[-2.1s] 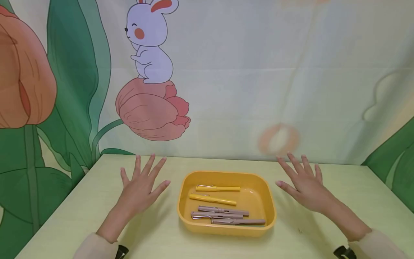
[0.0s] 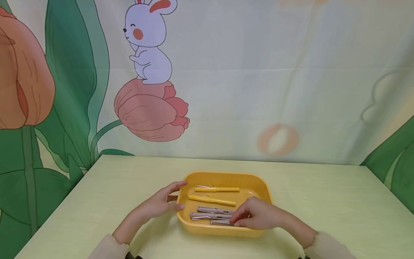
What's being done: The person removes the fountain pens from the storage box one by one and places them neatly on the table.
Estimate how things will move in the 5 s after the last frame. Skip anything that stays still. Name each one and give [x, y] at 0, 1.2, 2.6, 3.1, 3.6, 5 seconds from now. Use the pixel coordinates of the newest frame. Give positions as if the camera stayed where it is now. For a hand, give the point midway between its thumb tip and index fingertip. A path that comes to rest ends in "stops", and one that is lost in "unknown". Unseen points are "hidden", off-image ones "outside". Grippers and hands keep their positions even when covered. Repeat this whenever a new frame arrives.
gray-green fountain pen: hidden [235, 220] [241, 204] [254, 193] [268, 184] [295, 186]
pink fountain pen: [231, 222] [230, 214] [234, 212] stops
right hand: [231, 217] [230, 215] [242, 197] [254, 188] [267, 180] [289, 179]

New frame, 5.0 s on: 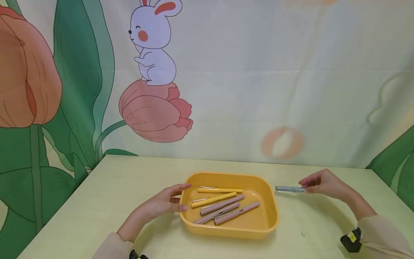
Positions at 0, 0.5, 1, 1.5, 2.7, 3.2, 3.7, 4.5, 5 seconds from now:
gray-green fountain pen: [299, 190] [298, 192] [296, 198] [297, 203] [293, 199] stops
right hand: [293, 183] [293, 186] [291, 191] [291, 195] [288, 192] [285, 183] [269, 188] [242, 198] [232, 207]

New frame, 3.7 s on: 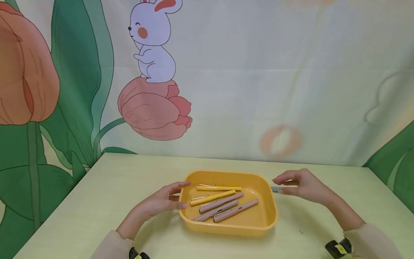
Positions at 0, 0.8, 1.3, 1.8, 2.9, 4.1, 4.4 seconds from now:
pink fountain pen: [236, 211] [236, 211] [236, 211] [235, 213] [235, 211] [254, 197] [265, 193]
right hand: [270, 183] [244, 194] [234, 203] [233, 206] [233, 203] [250, 192] [260, 189]

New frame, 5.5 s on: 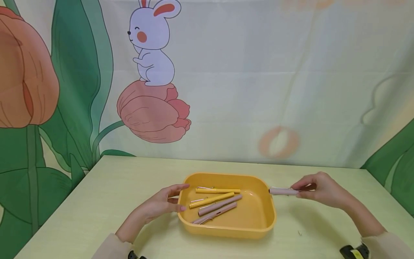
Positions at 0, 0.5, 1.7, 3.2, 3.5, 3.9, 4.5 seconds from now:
pink fountain pen: [295, 192] [305, 195] [298, 203] stops
right hand: [287, 189] [295, 190] [289, 196] stops

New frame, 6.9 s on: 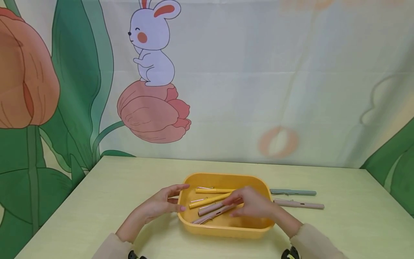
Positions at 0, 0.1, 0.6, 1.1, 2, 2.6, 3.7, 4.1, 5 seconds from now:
pink fountain pen: [215, 214] [215, 214] [215, 214] [217, 216] [220, 212] [230, 208] [265, 199] [284, 197] [306, 206]
right hand: [225, 204] [223, 205] [220, 207] [219, 210] [221, 205] [231, 201] [263, 195] [280, 194] [300, 201]

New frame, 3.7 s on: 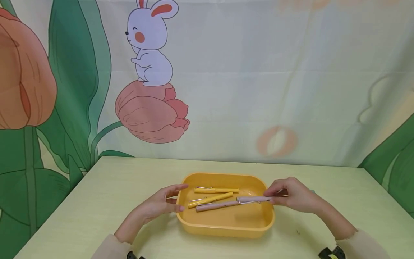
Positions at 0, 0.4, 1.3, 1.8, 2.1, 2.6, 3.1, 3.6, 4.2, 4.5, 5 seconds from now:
pink fountain pen: [264, 199] [282, 196] [304, 205] [304, 209] [303, 212] stops
right hand: [261, 194] [279, 193] [299, 200] [298, 204] [297, 205] [295, 207] [295, 208] [296, 208] [295, 203] [294, 196] [276, 190]

